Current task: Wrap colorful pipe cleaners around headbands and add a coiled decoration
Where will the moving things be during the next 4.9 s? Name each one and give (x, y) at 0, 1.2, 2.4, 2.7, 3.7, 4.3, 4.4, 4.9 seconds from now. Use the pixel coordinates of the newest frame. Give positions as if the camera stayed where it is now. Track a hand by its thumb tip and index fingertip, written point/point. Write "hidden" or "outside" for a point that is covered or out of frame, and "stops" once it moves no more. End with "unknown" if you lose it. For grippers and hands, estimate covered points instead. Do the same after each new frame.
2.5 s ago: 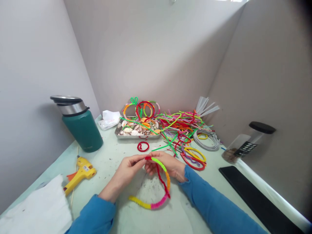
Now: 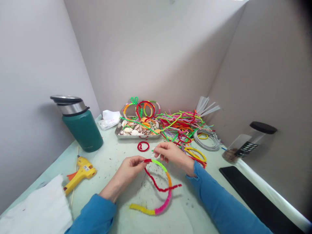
multicolored wrapped headband: (170, 185) (172, 183) (172, 189) (171, 189) (168, 188) (170, 189) (170, 188) (173, 194)
red pipe cleaner: (154, 182) (150, 158) (147, 164) (156, 179) (153, 178) (151, 160) (150, 160) (150, 163)
left hand: (150, 162)/(150, 164) (148, 159)/(148, 160) (148, 161)/(144, 168) (151, 163)/(148, 166) (148, 161)/(148, 162) (150, 161)/(151, 162) (150, 161)/(151, 161) (152, 164)/(151, 170)
right hand: (154, 149)/(155, 154) (148, 156)/(150, 158) (147, 168)/(148, 169) (146, 172)/(146, 172) (146, 169)/(146, 171) (150, 158)/(151, 160) (151, 157)/(152, 159) (150, 158)/(149, 161)

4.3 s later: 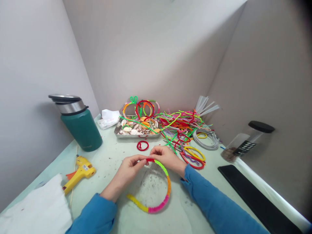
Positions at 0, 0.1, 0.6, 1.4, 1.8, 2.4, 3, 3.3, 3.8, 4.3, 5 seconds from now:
multicolored wrapped headband: (169, 187) (169, 187) (172, 192) (169, 185) (169, 186) (167, 187) (171, 186) (174, 196) (172, 188) (171, 186) (169, 187)
red pipe cleaner: (150, 159) (150, 159) (150, 163) (145, 162) (151, 179) (150, 178) (150, 158) (150, 164) (146, 163) (151, 170) (147, 175)
left hand: (149, 160)/(151, 161) (149, 160)/(150, 160) (152, 163)/(150, 169) (149, 160)/(146, 164) (148, 162)/(147, 164) (147, 161)/(148, 161) (148, 157)/(148, 157) (150, 165)/(153, 165) (149, 162)/(146, 169) (151, 161)/(147, 165) (148, 161)/(148, 160)
right hand: (150, 157)/(151, 159) (150, 156)/(151, 158) (149, 157)/(148, 160) (145, 170)/(148, 172) (153, 150)/(154, 157) (146, 171)/(148, 175) (151, 155)/(152, 159) (150, 157)/(150, 158) (146, 164)/(147, 167) (153, 148)/(150, 157) (147, 174)/(148, 175)

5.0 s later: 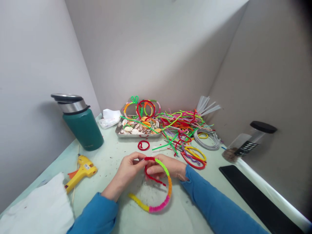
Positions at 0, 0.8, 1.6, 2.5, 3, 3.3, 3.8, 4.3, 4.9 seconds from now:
multicolored wrapped headband: (170, 187) (171, 186) (173, 191) (170, 187) (170, 188) (172, 191) (173, 197) (174, 192) (173, 191)
red pipe cleaner: (148, 174) (150, 159) (151, 160) (148, 169) (152, 167) (154, 161) (151, 164) (148, 163) (148, 168)
left hand: (149, 160)/(149, 160) (148, 160)/(149, 160) (150, 163)/(147, 170) (150, 161)/(150, 162) (150, 161)/(151, 161) (150, 161)/(153, 162) (152, 165)/(152, 165) (150, 160)/(146, 169) (152, 164)/(151, 164)
right hand: (148, 173)/(149, 174) (152, 165)/(155, 167) (150, 158)/(151, 160) (150, 161)/(151, 162) (148, 170)/(147, 170) (151, 159)/(152, 160) (151, 155)/(153, 157) (147, 164)/(150, 166) (153, 150)/(154, 155)

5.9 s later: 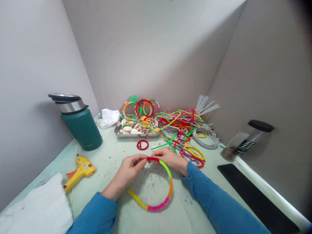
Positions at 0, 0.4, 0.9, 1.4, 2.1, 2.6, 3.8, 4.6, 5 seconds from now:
multicolored wrapped headband: (171, 189) (172, 195) (171, 191) (170, 191) (169, 189) (171, 191) (170, 192) (168, 189) (169, 188)
right hand: (149, 161)/(151, 163) (150, 156)/(151, 158) (147, 161)/(148, 164) (154, 147)/(149, 158) (149, 165)/(146, 166) (148, 162)/(151, 164) (149, 163)/(150, 165) (148, 161)/(147, 165) (148, 166)/(145, 168)

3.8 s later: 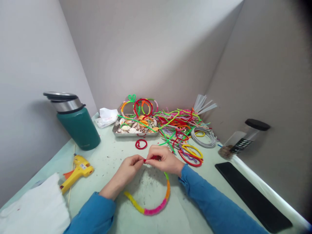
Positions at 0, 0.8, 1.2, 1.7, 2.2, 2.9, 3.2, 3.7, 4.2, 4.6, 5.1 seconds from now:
left hand: (147, 161)/(146, 165) (146, 158)/(146, 160) (145, 158)/(146, 158) (148, 159)/(150, 160) (149, 160)/(146, 162) (147, 157)/(143, 166) (149, 158)/(147, 164) (146, 159)/(149, 161) (146, 159)/(146, 158) (146, 160)/(146, 161) (147, 160)/(148, 158)
right hand: (147, 162)/(149, 164) (147, 160)/(145, 164) (146, 165)/(144, 167) (146, 158)/(147, 159) (147, 154)/(148, 154) (145, 165)/(145, 165) (151, 146)/(149, 154) (148, 165)/(145, 168) (146, 165)/(145, 166) (148, 164)/(150, 164) (148, 166)/(150, 167)

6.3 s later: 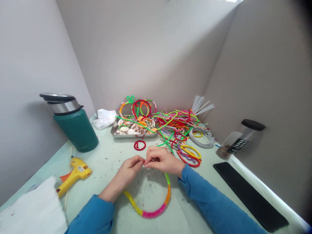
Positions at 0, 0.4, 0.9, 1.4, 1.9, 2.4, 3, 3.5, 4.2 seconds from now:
multicolored wrapped headband: (169, 195) (166, 198) (167, 199) (169, 199) (171, 202) (170, 205) (167, 209) (167, 203) (167, 198)
red pipe cleaner: (152, 162) (152, 164) (152, 162) (153, 162) (156, 164) (158, 168) (158, 169) (157, 167) (156, 166)
left hand: (146, 161)/(146, 167) (147, 162)/(146, 166) (145, 164)/(149, 164) (146, 164)/(147, 160) (147, 165)/(146, 166) (148, 165)/(148, 170) (149, 163)/(148, 171) (147, 166)/(148, 167) (143, 165)/(141, 173)
right hand: (146, 167)/(146, 167) (150, 150)/(150, 156) (147, 167)/(145, 169) (146, 168)/(145, 168) (147, 160)/(148, 160) (146, 167)/(145, 168) (148, 166)/(147, 162) (147, 163)/(148, 162) (146, 163)/(147, 161)

